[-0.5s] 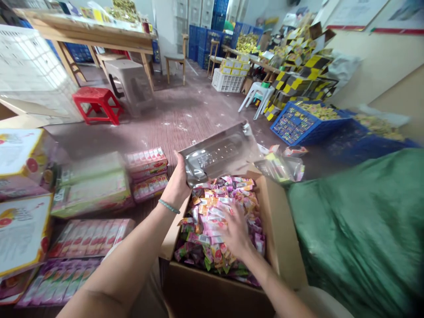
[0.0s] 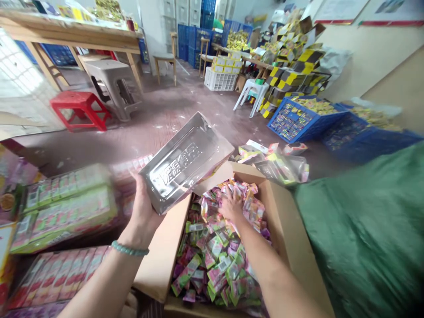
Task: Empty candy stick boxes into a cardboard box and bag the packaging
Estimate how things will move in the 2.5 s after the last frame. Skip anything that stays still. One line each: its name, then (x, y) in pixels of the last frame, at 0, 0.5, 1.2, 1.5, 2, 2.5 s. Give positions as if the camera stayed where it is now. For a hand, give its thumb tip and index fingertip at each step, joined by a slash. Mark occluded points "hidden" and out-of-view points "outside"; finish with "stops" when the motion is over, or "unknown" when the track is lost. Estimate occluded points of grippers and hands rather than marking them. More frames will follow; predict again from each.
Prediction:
pink grapefruit candy stick box: (185, 162) (191, 171) (293, 157) (279, 153) (260, 147) (260, 147)
pink grapefruit candy stick box: (139, 200) (139, 200) (139, 200) (139, 200) (145, 194) (148, 201)
left hand: (136, 171)/(162, 164) (158, 183)/(177, 180) (177, 187)/(185, 194) (163, 189)/(165, 193) (151, 203)/(146, 193) (152, 211)/(150, 191)
right hand: (219, 208)/(218, 191) (222, 186)/(216, 183) (250, 152)/(243, 156) (169, 214)/(171, 207) (168, 215)/(175, 216) (170, 215)/(173, 218)

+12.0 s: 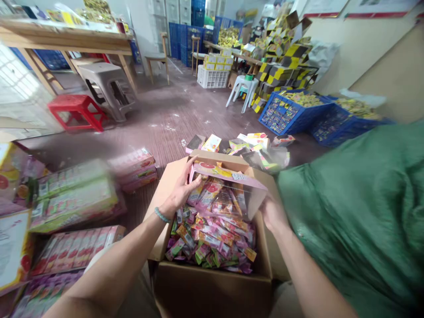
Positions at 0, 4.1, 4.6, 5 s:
pink grapefruit candy stick box: (227, 187) (193, 178) hidden hidden
right hand: (253, 194)/(252, 193) (181, 193)/(202, 178) unknown

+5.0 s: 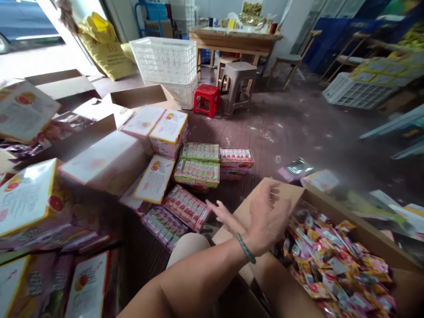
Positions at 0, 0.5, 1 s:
red fruit candy stick box: (187, 208) (185, 207) (334, 251)
left hand: (288, 196)/(284, 186) (275, 185)/(278, 186) (311, 206)/(285, 181)
right hand: (209, 208)/(214, 197) (198, 224)/(197, 199) (342, 280)/(326, 251)

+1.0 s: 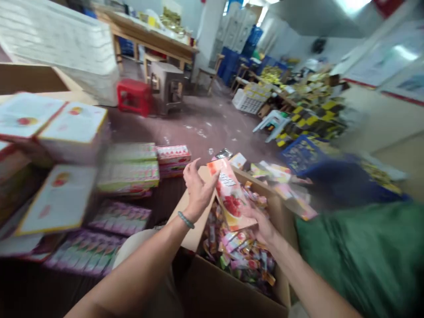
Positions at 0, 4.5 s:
red fruit candy stick box: (231, 194) (287, 188)
left hand: (219, 173)/(205, 161) (260, 202)/(260, 178)
right hand: (239, 211)/(234, 200) (268, 219)/(265, 214)

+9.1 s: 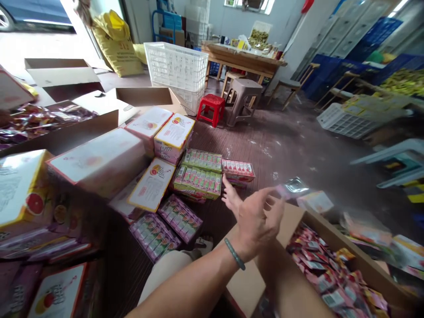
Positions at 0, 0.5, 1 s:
green candy stick box: (197, 182) (208, 198) (227, 226)

